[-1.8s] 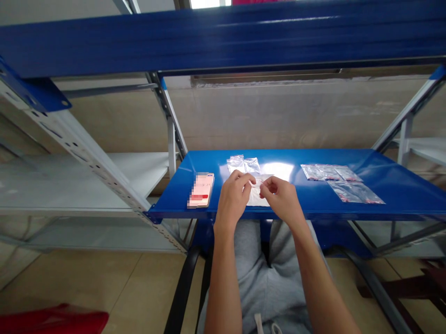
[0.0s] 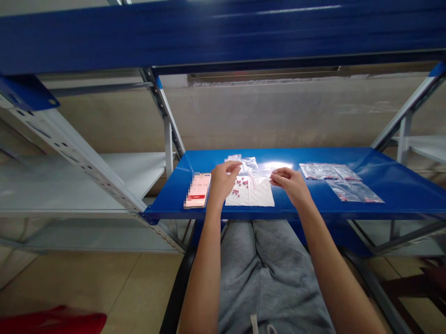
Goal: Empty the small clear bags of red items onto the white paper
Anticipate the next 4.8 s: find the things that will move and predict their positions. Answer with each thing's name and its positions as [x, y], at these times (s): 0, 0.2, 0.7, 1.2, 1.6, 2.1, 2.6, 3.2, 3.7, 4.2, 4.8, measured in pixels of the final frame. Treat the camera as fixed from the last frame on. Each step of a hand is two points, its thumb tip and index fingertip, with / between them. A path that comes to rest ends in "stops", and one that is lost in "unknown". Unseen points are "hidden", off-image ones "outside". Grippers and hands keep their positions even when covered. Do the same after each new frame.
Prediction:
small clear zip bag: [256, 172] [255, 170] [253, 168] [251, 169] [251, 167] [252, 168] [252, 170] [255, 168] [267, 167] [255, 167] [250, 162]
left hand: [241, 169]/[244, 166] [245, 169]/[250, 166] [245, 175]/[249, 173] [244, 176]/[249, 178] [244, 175]/[248, 176] [247, 175]/[249, 175] [246, 175]/[249, 175] [244, 171]/[250, 165] [256, 177]/[256, 179] [247, 166]/[250, 163] [246, 155]/[248, 150]
right hand: [269, 175]/[272, 175] [265, 168]/[264, 168] [261, 165]/[256, 167] [259, 168]/[253, 166] [256, 171]/[255, 167] [259, 167]/[257, 167] [257, 179]/[257, 174] [262, 177]/[260, 175] [260, 176]/[264, 174] [260, 170]/[265, 159] [258, 160]/[255, 158]

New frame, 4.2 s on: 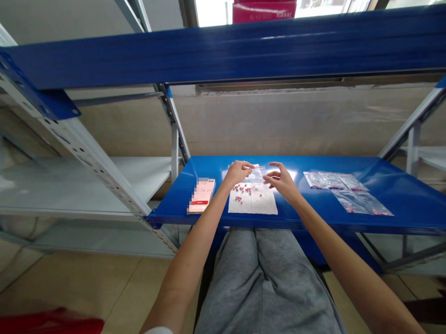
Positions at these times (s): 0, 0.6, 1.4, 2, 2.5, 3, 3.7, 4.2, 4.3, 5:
small clear zip bag: [315, 180] [315, 180] [305, 179] [302, 189] [284, 184] [276, 195] [266, 195] [264, 194] [265, 194] [273, 191]
left hand: [251, 172]/[254, 169] [250, 161]/[252, 156] [296, 186]/[298, 179] [294, 188]/[297, 185] [285, 184]/[287, 186] [276, 198]/[275, 197] [266, 192]/[265, 195] [263, 192]/[263, 193] [263, 191]/[263, 193] [266, 197]/[272, 196]
right hand: [264, 177]/[269, 166] [262, 167]/[259, 164] [302, 185]/[301, 179] [306, 193]/[300, 193] [282, 178]/[284, 183] [272, 191]/[270, 190] [267, 189]/[265, 196] [268, 193]/[264, 194] [268, 192]/[264, 194] [281, 187]/[279, 190]

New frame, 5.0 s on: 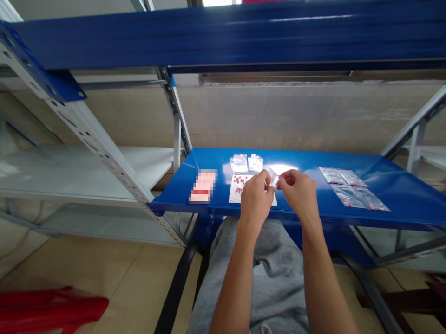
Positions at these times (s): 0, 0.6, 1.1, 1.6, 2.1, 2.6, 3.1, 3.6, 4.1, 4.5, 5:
small clear zip bag: [274, 180] [270, 178] [271, 178] [268, 182] [263, 187] [257, 183] [266, 181] [268, 170] stops
left hand: [266, 187]/[272, 186] [261, 184]/[271, 185] [261, 184]/[271, 184] [259, 183]/[270, 180] [252, 178]/[263, 173] [249, 176]/[251, 175] [252, 180]/[253, 178] [259, 171]/[264, 169] [256, 174]/[262, 174] stops
right hand: [281, 178]/[279, 181] [278, 179]/[275, 180] [278, 180]/[275, 176] [273, 181]/[268, 176] [280, 175]/[277, 175] [263, 178]/[258, 184] [278, 177]/[278, 180] [274, 168]/[274, 173] [273, 168]/[272, 174] [265, 170]/[268, 170] [270, 172]/[271, 174]

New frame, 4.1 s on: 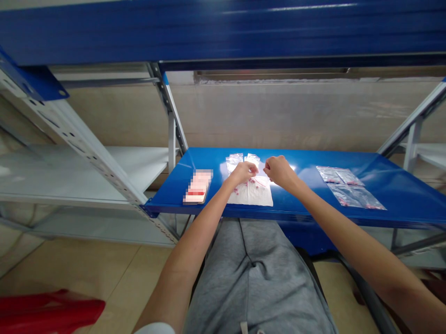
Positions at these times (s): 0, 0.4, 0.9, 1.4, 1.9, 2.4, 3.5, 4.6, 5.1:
small clear zip bag: [261, 171] [262, 170] [262, 171] [266, 167] [277, 165] [265, 168] [270, 164] stops
small clear zip bag: [329, 174] [329, 174] [329, 174] [329, 174] [329, 174] [329, 174] [329, 174] [321, 169] [306, 165]
left hand: [252, 174]/[259, 174] [253, 174]/[257, 175] [253, 174]/[257, 174] [251, 171]/[257, 168] [263, 170]/[263, 174] [257, 162]/[257, 159] [273, 157]/[270, 152] [311, 173]/[310, 171] [303, 169]/[302, 166]
right hand: [269, 168]/[268, 174] [261, 170]/[265, 171] [266, 173]/[267, 175] [272, 170]/[271, 173] [281, 166]/[283, 166] [272, 172]/[278, 166] [273, 166]/[271, 167] [319, 176]/[313, 175] [303, 165]/[303, 166]

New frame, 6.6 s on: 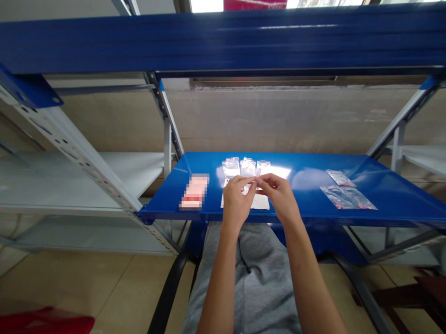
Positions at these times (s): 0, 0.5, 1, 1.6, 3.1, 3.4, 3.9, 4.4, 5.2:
left hand: [255, 183]/[259, 178] [253, 185]/[258, 177] [248, 184]/[253, 180] [255, 183]/[258, 184] [243, 186]/[254, 187] [243, 184]/[254, 178] [249, 189]/[254, 180] [248, 184]/[246, 179] [237, 189]/[238, 183]
right hand: [256, 179]/[256, 183] [254, 182]/[253, 184] [254, 184]/[252, 187] [256, 182]/[257, 187] [258, 185]/[262, 195] [262, 177]/[264, 179] [264, 185]/[264, 185] [270, 182]/[271, 182] [253, 173]/[251, 177]

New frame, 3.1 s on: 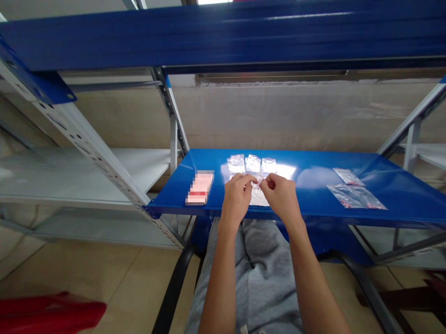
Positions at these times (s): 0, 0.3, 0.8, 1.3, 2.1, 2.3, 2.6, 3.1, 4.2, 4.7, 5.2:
small clear zip bag: [256, 186] [261, 181] [262, 185] [264, 181] [250, 179] [250, 178] [249, 179] [250, 180] [253, 178] [258, 166] [254, 165]
left hand: [249, 182]/[259, 184] [249, 180]/[260, 174] [254, 186]/[259, 177] [253, 181]/[252, 176] [242, 186]/[243, 180] [241, 185]/[243, 180] [241, 186]/[243, 181] [242, 186]/[244, 186] [243, 185]/[245, 184] [239, 182]/[239, 175] [246, 175]/[244, 172]
right hand: [263, 182]/[267, 192] [268, 174]/[269, 176] [270, 182]/[269, 182] [276, 179]/[277, 179] [258, 170]/[256, 174] [257, 171]/[255, 175] [255, 172]/[253, 175] [256, 174]/[252, 174] [261, 171]/[260, 173] [266, 164]/[265, 165] [259, 174]/[262, 175]

